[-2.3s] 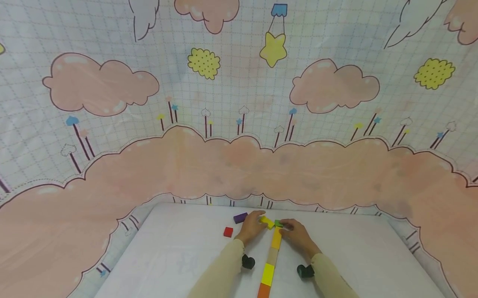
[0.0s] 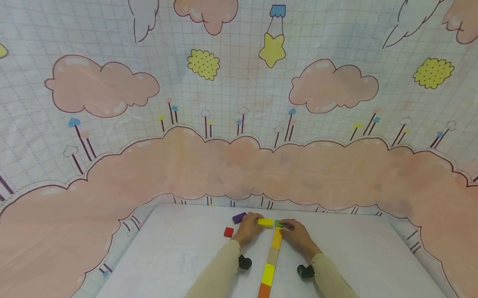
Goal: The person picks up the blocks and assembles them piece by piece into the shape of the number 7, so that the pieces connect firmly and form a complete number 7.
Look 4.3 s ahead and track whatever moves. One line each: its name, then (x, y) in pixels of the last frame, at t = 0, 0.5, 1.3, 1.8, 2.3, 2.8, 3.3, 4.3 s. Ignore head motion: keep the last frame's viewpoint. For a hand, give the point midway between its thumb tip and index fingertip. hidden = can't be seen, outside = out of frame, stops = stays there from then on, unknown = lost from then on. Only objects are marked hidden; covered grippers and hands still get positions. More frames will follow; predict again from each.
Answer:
left hand: (259, 223) (261, 222) (261, 223) (261, 222) (260, 220) (255, 218) (250, 216) (235, 213)

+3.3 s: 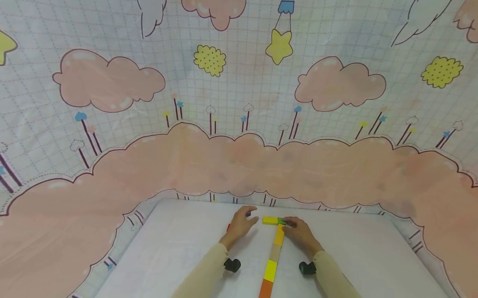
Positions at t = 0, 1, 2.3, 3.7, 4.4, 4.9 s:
left hand: (253, 213) (238, 210) (235, 214) stops

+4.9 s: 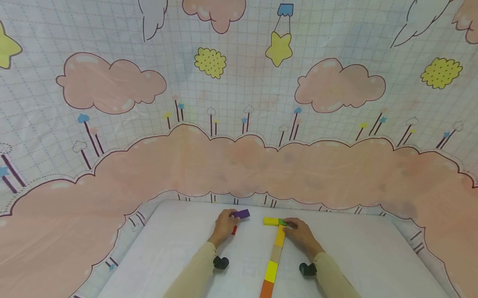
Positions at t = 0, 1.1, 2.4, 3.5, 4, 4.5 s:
purple rectangular block: (242, 214) (249, 216) (254, 219) stops
left hand: (233, 215) (241, 215) (247, 217) (248, 219) (247, 217) (241, 215)

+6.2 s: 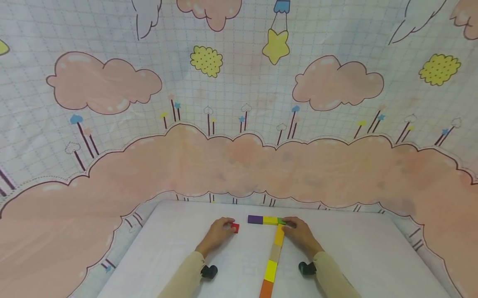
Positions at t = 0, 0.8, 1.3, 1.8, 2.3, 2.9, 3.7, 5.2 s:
red cube block: (235, 228) (235, 228) (235, 228) (234, 227) (235, 223) (237, 220) (239, 218) (244, 217)
left hand: (230, 225) (230, 228) (230, 228) (229, 227) (231, 223) (233, 220) (235, 218) (239, 217)

